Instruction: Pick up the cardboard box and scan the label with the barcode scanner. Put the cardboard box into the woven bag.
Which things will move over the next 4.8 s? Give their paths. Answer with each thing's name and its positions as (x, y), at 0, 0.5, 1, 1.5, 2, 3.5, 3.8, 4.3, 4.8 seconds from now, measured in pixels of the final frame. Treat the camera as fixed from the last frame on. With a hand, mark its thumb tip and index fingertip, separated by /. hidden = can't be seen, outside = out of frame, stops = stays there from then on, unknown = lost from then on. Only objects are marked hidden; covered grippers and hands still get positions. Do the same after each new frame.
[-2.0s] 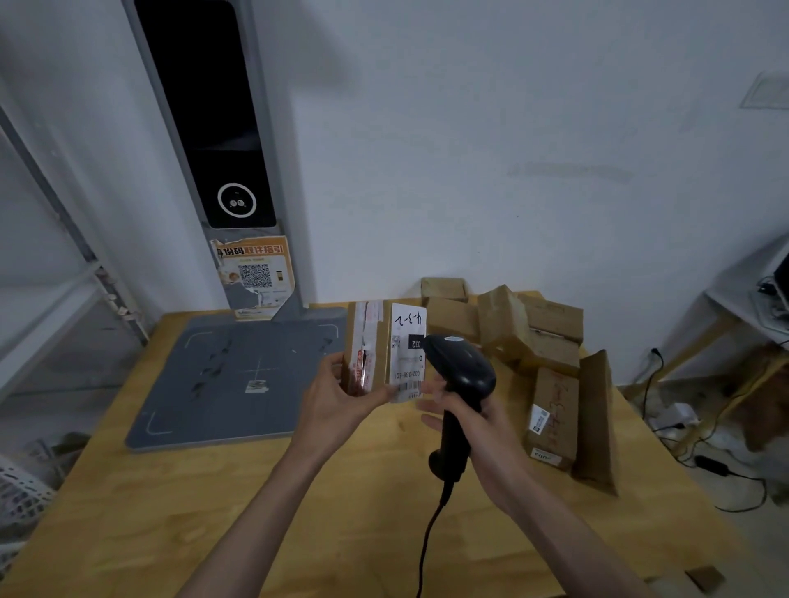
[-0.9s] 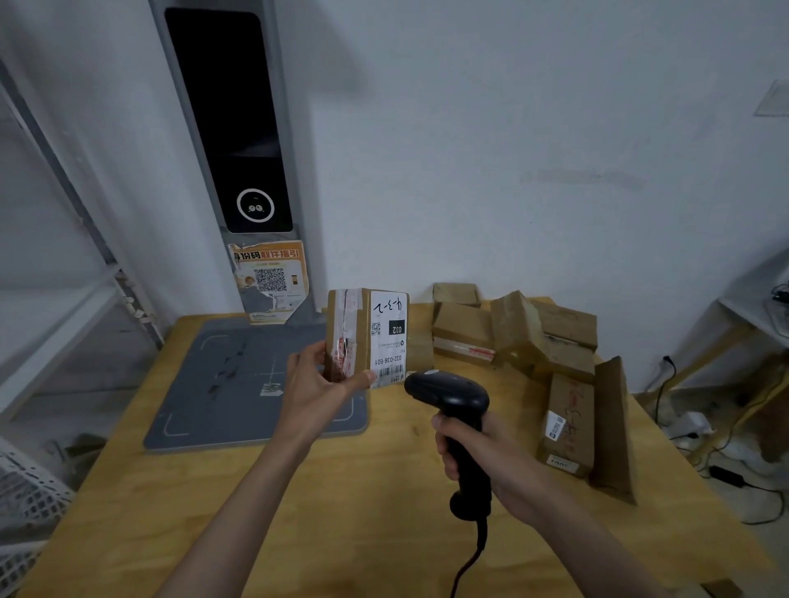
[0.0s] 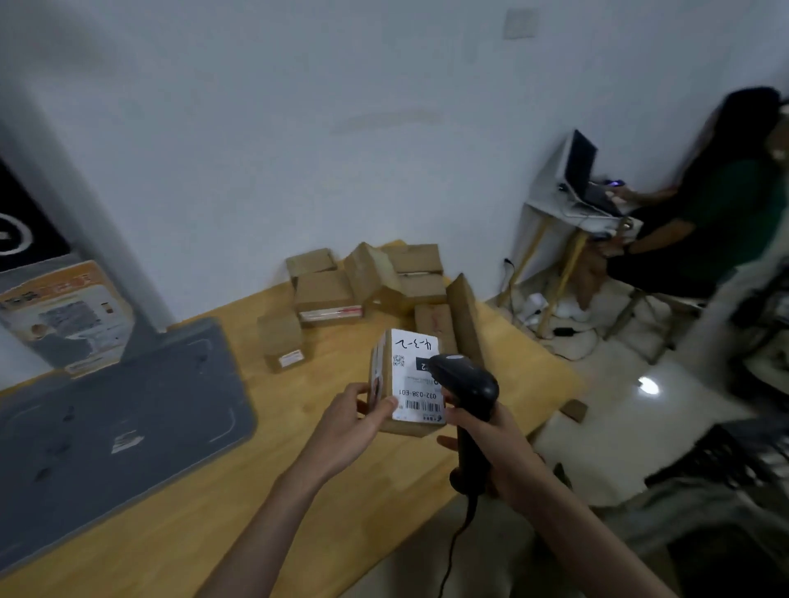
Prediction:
black handheld barcode scanner: (471, 407) (670, 500) outside outside (685, 522) (465, 333) (455, 336) (447, 346) (407, 359)
small cardboard box with red-white tape and label: (408, 380) (598, 453) (728, 586) outside hidden hidden hidden hidden hidden
oblong cardboard box with red writing: (435, 324) (435, 324) (435, 324) (435, 324) (435, 324) (435, 324) (434, 332) (422, 348) (371, 341)
left hand: (395, 391)/(375, 379) (588, 462)/(559, 444) (740, 565)/(677, 557) (741, 595)/(704, 548) (594, 482)/(573, 452) (425, 352)/(417, 347) (428, 360)/(422, 356) (406, 360)/(400, 360) (357, 376)/(340, 367)
right hand: (442, 412)/(442, 387) (639, 504)/(633, 489) outside outside (658, 510)/(652, 505) (450, 334)/(453, 336) (444, 339)/(443, 338) (433, 348)/(431, 350) (390, 367)/(388, 356)

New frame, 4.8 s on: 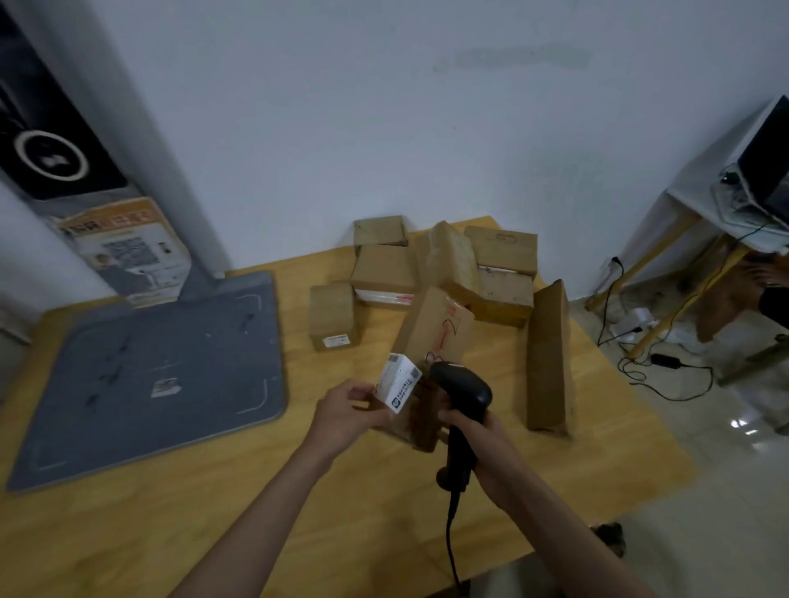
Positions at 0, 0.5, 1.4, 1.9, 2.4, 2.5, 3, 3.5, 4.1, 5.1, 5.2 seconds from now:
black handheld barcode scanner: (462, 411) (402, 408) (318, 415) (368, 428) (620, 553) outside outside outside outside (594, 470) (536, 431)
oblong cardboard box with red writing: (423, 361) (349, 367) (303, 366) (343, 381) (544, 493) (588, 532) outside outside outside hidden hidden
left hand: (394, 416)/(376, 393) (294, 428)/(275, 377) (198, 419)/(213, 363) (250, 437)/(263, 382) (507, 546)/(512, 472) (575, 586)/(573, 507) outside outside outside (480, 454)/(465, 432) (432, 431)/(420, 412)
right hand: (438, 416)/(439, 397) (370, 426)/(370, 414) (341, 445)/(315, 392) (382, 471)/(364, 431) outside/(608, 550) outside outside outside outside (555, 467)/(555, 462) (502, 435)/(502, 433)

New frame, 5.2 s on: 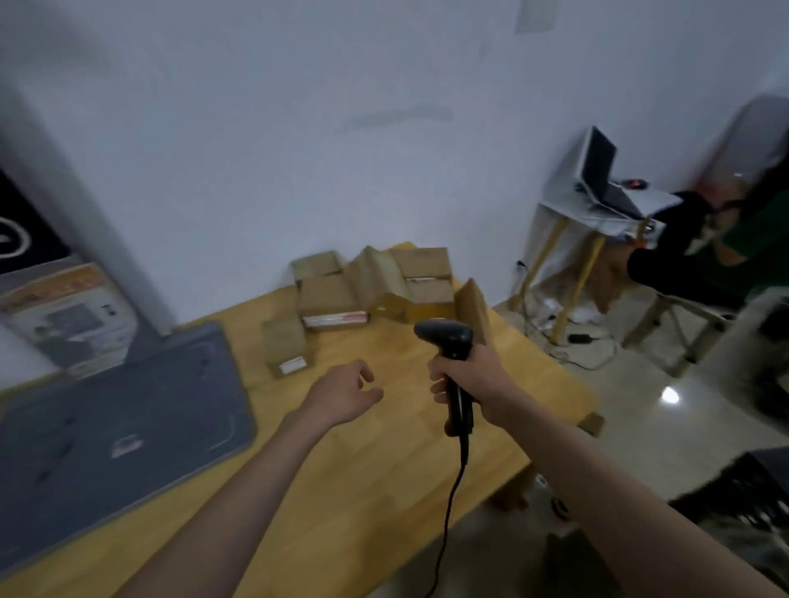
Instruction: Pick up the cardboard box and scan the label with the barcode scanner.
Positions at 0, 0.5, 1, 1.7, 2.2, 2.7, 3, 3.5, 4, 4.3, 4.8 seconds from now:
black handheld barcode scanner: (454, 360) (337, 309) (309, 311) (312, 336) (316, 333) (314, 358) (297, 367) (300, 361) (286, 354) (285, 367) (413, 369)
small taped cardboard box marked 4-3-21: (286, 345) (286, 345) (286, 345) (277, 341) (262, 359) (263, 363) (239, 362) (217, 351) (203, 357) (206, 367) (321, 359)
left hand: (384, 387)/(372, 379) (282, 368)/(271, 368) (268, 341)/(252, 345) (298, 335)/(254, 337) (279, 364)/(223, 349) (263, 397)/(238, 367) (263, 401)/(210, 380) (228, 395)/(176, 373) (210, 405)/(160, 379) (212, 419)/(162, 388) (318, 404)/(285, 380)
right hand: (432, 369)/(432, 370) (321, 321)/(321, 321) (297, 316)/(299, 317) (299, 342)/(300, 342) (297, 338)/(299, 340) (288, 361)/(289, 362) (266, 372)/(267, 370) (270, 374)/(267, 369) (245, 359)/(243, 345) (241, 373)/(242, 355) (380, 367)/(381, 351)

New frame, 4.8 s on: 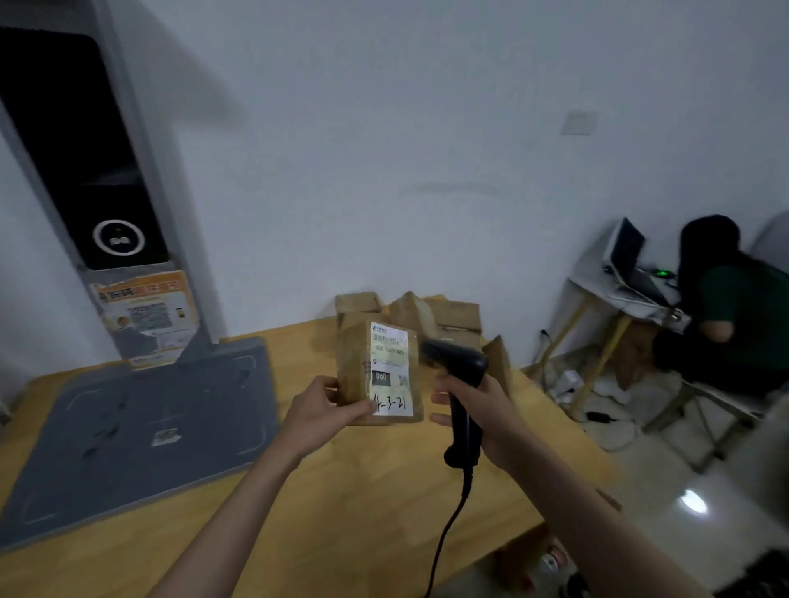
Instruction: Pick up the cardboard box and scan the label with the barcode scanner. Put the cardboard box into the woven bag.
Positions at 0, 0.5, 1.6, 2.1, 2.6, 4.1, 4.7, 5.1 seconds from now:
black handheld barcode scanner: (461, 388) (667, 546) outside outside (711, 577) (537, 423) (524, 439) (489, 432)
small taped cardboard box marked 4-3-21: (380, 371) (592, 505) outside outside hidden hidden hidden hidden
long triangular cardboard box: (498, 361) (498, 361) (498, 361) (498, 361) (498, 361) (499, 386) (493, 423) (446, 414)
left hand: (378, 404)/(348, 384) (580, 520)/(560, 505) outside outside (594, 539)/(586, 504) (520, 421)/(499, 418) (472, 437)/(467, 430) (445, 446)/(434, 426)
right hand: (434, 381)/(434, 371) (632, 535)/(628, 532) outside outside (679, 563)/(676, 566) (523, 421)/(521, 421) (511, 435)/(508, 436) (472, 433)/(468, 426)

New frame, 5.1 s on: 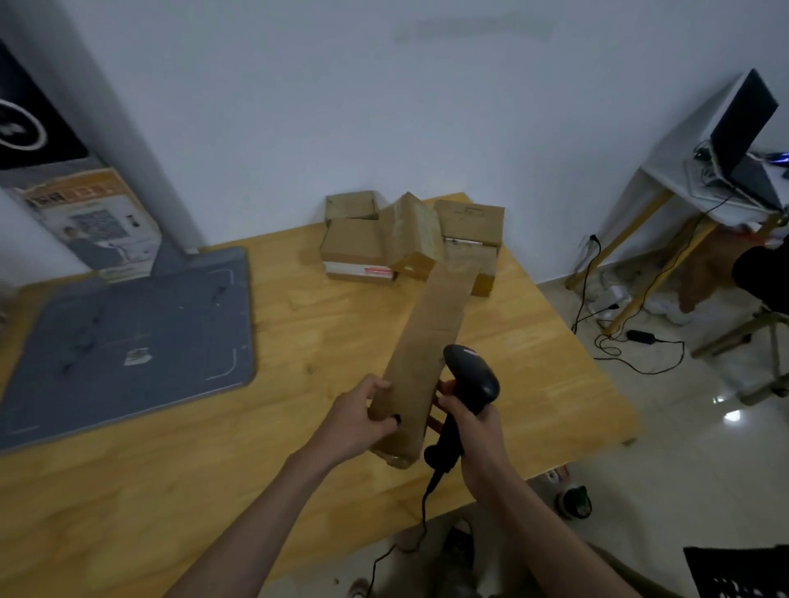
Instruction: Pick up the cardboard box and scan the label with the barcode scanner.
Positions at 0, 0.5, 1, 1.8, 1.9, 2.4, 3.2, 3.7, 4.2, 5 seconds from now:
black handheld barcode scanner: (464, 398) (371, 389) (329, 379) (326, 373) (312, 361) (241, 398) (371, 403) outside outside outside
long triangular cardboard box: (427, 358) (333, 326) (296, 299) (331, 274) (319, 294) (297, 330) (383, 336) (607, 529) outside outside
left hand: (401, 414)/(394, 385) (303, 435)/(284, 394) (249, 429)/(250, 388) (247, 415)/(202, 318) (220, 409)/(193, 311) (184, 410)/(183, 325) (314, 452)/(309, 362) outside/(558, 531) outside outside
right hand: (441, 399)/(438, 388) (338, 398)/(339, 379) (295, 394)/(297, 373) (287, 393)/(291, 378) (284, 388)/(284, 377) (276, 412)/(252, 392) (374, 449)/(380, 429) outside outside outside

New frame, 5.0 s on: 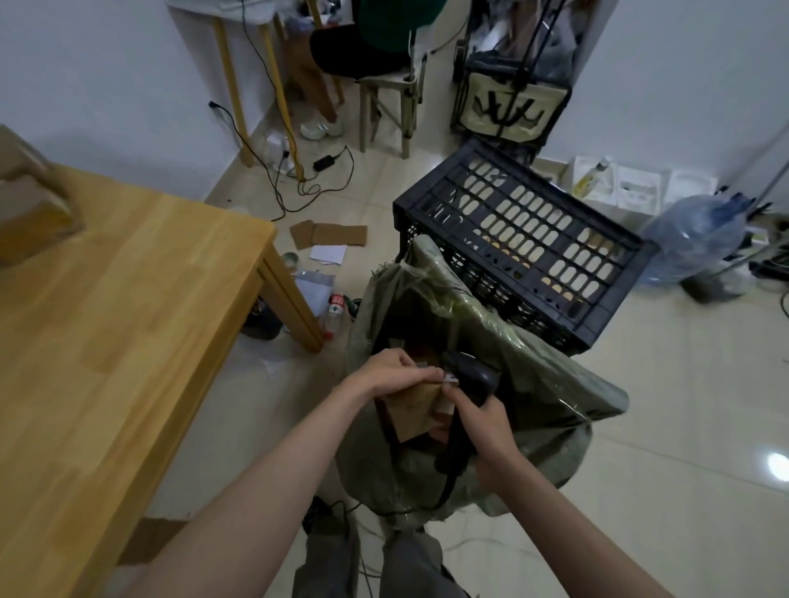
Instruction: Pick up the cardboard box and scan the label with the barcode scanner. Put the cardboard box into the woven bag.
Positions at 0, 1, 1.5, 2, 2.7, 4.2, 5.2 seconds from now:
black handheld barcode scanner: (466, 397) (414, 363) (196, 314) outside outside outside outside
long triangular cardboard box: (413, 404) (379, 366) hidden hidden hidden hidden hidden
left hand: (446, 371)/(420, 373) (376, 397)/(362, 354) (169, 372)/(173, 348) outside outside outside outside
right hand: (442, 382)/(445, 377) (391, 359)/(397, 349) (162, 321)/(174, 318) outside outside outside outside

